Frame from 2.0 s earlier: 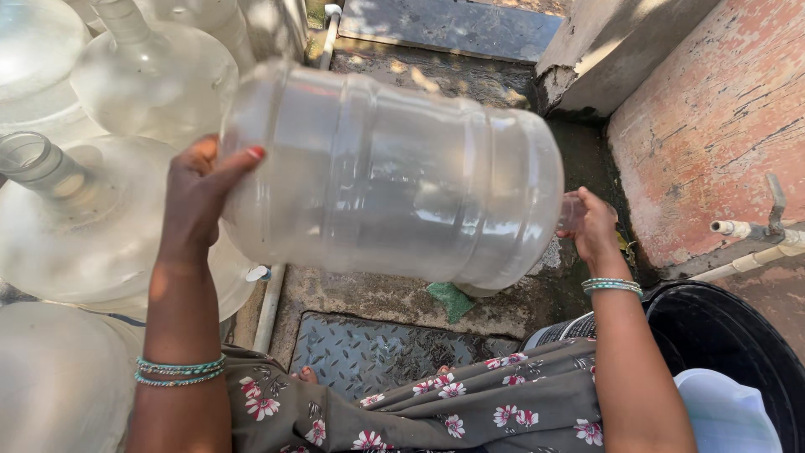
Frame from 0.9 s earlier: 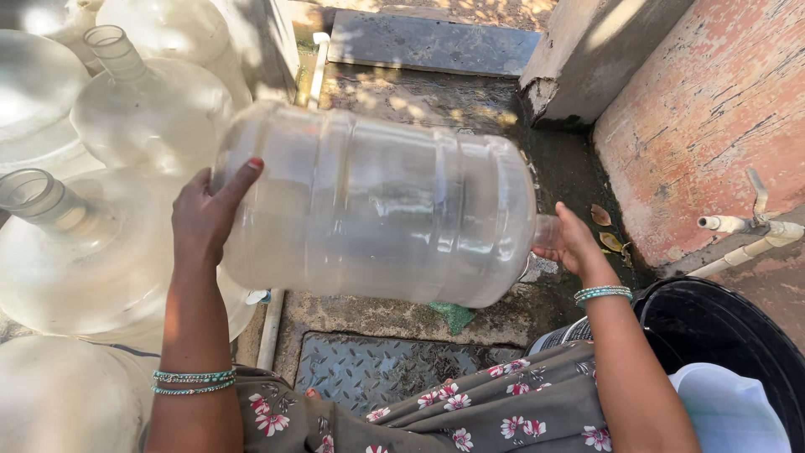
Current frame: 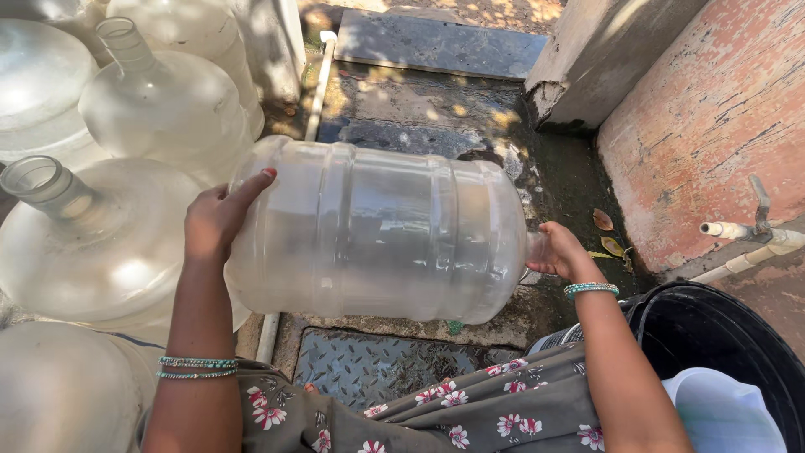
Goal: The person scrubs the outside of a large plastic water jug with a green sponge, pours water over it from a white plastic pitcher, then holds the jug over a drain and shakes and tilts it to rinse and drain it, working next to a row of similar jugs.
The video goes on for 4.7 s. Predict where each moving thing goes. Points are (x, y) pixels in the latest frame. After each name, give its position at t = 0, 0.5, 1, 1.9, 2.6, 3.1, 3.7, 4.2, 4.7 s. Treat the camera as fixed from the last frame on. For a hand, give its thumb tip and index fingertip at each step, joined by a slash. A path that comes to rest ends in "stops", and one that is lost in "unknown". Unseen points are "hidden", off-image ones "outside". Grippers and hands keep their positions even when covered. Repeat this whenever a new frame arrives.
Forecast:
large clear plastic water jug: (380, 232) (381, 164) (377, 235) (376, 206) (376, 245) (375, 215) (374, 226) (373, 236) (371, 237)
left hand: (271, 177)/(252, 200) (159, 149)/(201, 158) (264, 183)/(242, 218) (233, 176)/(229, 172) (266, 191)/(248, 208) (260, 181)/(240, 185) (267, 189)/(243, 201) (271, 189)/(233, 223) (269, 189)/(236, 223)
right hand: (540, 224)/(526, 239) (588, 194)/(570, 191) (544, 213)/(531, 233) (587, 194)/(558, 200) (545, 216)/(530, 240) (547, 212)/(528, 228) (540, 215)/(525, 234) (537, 215)/(523, 241) (533, 217)/(518, 245)

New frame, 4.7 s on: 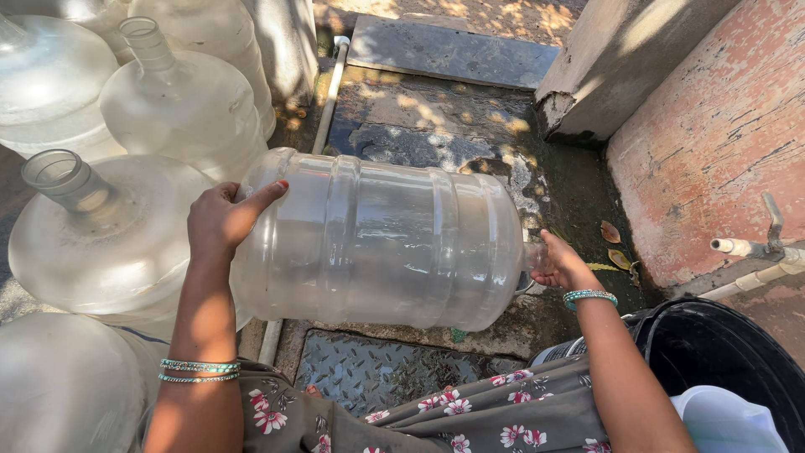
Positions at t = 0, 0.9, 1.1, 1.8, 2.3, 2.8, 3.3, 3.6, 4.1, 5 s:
large clear plastic water jug: (380, 240) (379, 248) (381, 218) (380, 233) (379, 229) (378, 207) (374, 250) (376, 230) (386, 238) (384, 239)
left hand: (282, 189)/(248, 221) (288, 191)/(260, 217) (265, 183)/(253, 188) (273, 185)/(252, 203) (268, 180)/(250, 190) (238, 176)/(233, 167) (280, 195)/(249, 219) (271, 193)/(245, 209) (289, 194)/(254, 224) (289, 191)/(259, 220)
right hand: (542, 226)/(526, 254) (539, 231)/(526, 246) (557, 212)/(536, 232) (553, 226)/(539, 241) (546, 226)/(533, 242) (568, 207)/(546, 222) (537, 232)/(521, 252) (538, 226)/(521, 247) (550, 226)/(534, 250) (545, 227)/(527, 253)

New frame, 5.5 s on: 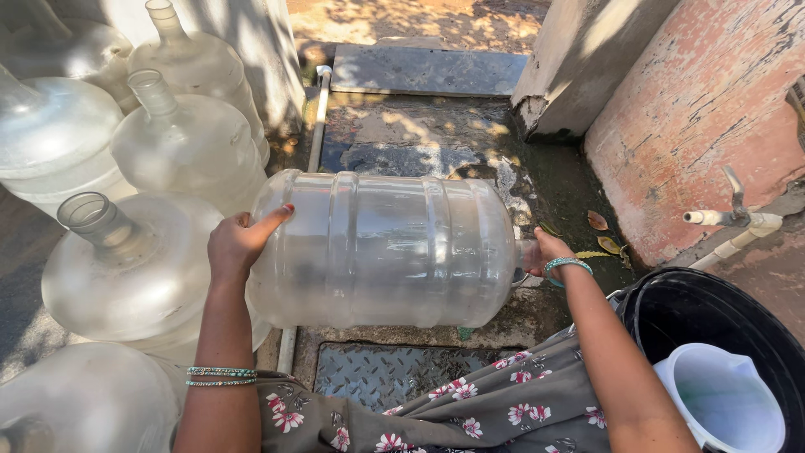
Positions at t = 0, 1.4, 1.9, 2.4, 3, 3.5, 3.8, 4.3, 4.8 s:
large clear plastic water jug: (384, 249) (378, 191) (379, 222) (379, 237) (381, 212) (381, 193) (391, 210) (396, 179) (396, 243)
left hand: (290, 211)/(252, 246) (193, 176)/(222, 180) (267, 209)/(248, 193) (290, 203)/(261, 207) (254, 199)/(240, 180) (240, 202)/(228, 174) (273, 204)/(262, 190) (241, 221)/(228, 167) (296, 218)/(274, 210)
right hand: (533, 220)/(515, 244) (553, 184)/(535, 193) (540, 196)/(520, 216) (528, 224)/(515, 247) (563, 191)/(540, 206) (583, 185)/(565, 198) (558, 199)/(542, 218) (628, 180)/(596, 193) (567, 202)/(542, 232)

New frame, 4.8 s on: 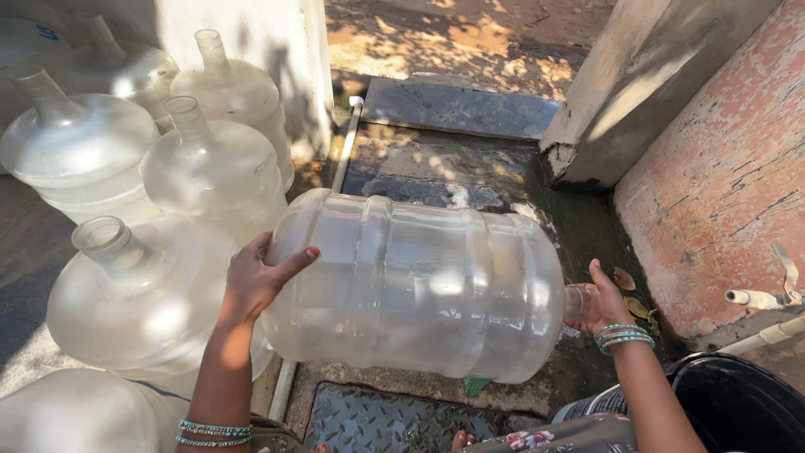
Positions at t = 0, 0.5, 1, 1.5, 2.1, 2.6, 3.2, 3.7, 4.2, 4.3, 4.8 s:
large clear plastic water jug: (413, 287) (412, 261) (413, 262) (408, 287) (409, 286) (404, 289) (403, 294) (401, 296) (401, 289) (399, 291) (397, 273)
left hand: (313, 256)/(292, 243) (302, 246)/(282, 229) (307, 250)/(291, 229) (310, 250)/(292, 256) (309, 250)/(292, 248) (303, 250)/(287, 254) (301, 250)/(267, 246) (299, 250)/(268, 244) (300, 248)/(274, 248) (299, 248)/(274, 258) (274, 228)/(283, 231)
right hand: (598, 260)/(568, 288) (603, 253)/(569, 275) (599, 254)/(572, 275) (592, 260)/(561, 295) (583, 264)/(558, 294) (575, 267)/(556, 298) (570, 269)/(560, 296) (566, 269)/(548, 309) (571, 267)/(557, 292) (573, 265)/(560, 290) (580, 264)/(557, 287)

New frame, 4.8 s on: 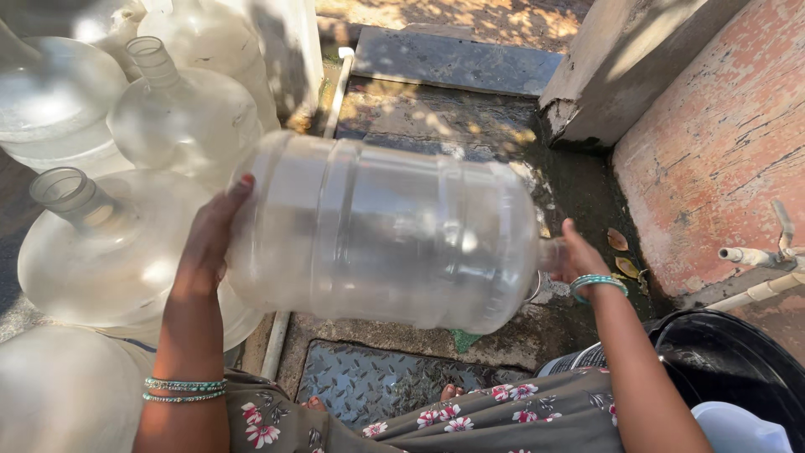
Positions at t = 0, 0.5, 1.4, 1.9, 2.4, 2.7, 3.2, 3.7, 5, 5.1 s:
large clear plastic water jug: (385, 232) (402, 185) (391, 244) (397, 179) (392, 263) (412, 169) (406, 253) (398, 217) (392, 206) (394, 194)
left hand: (251, 183)/(263, 187) (215, 208)/(247, 170) (284, 209)/(271, 202) (217, 192)/(234, 164) (287, 210)/(273, 232) (228, 218)/(233, 170) (305, 218)/(286, 210) (285, 201)/(268, 179) (268, 210)/(252, 179) (264, 206)/(247, 170)
right hand: (573, 222)/(548, 246) (628, 207)/(579, 218) (568, 225)/(543, 260) (620, 204)/(589, 209) (566, 231)/(551, 255) (660, 208)/(623, 216) (584, 232)/(563, 254) (588, 211)/(551, 237) (582, 213)/(564, 227) (589, 211)/(571, 222)

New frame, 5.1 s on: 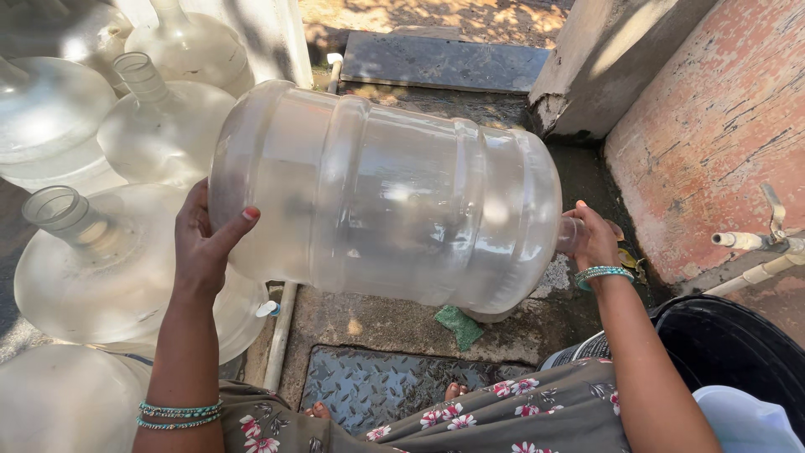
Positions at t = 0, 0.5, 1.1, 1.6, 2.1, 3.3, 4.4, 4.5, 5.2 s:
large clear plastic water jug: (387, 198) (387, 253) (388, 249) (386, 249) (375, 256) (361, 183) (386, 247) (384, 239) (374, 245)
left hand: (258, 216)/(239, 180) (284, 218)/(259, 228) (283, 218)/(260, 230) (279, 216)/(257, 226) (269, 216)/(248, 233) (162, 200)/(190, 163) (281, 210)/(264, 218) (275, 209)/(261, 211) (267, 206)/(253, 215)
right hand: (582, 204)/(565, 216) (554, 224)/(541, 244) (554, 223)/(543, 241) (551, 221)/(539, 242) (558, 218)/(543, 236) (587, 202)/(562, 211) (576, 220)/(557, 257) (577, 218)/(554, 254) (557, 225)/(542, 262)

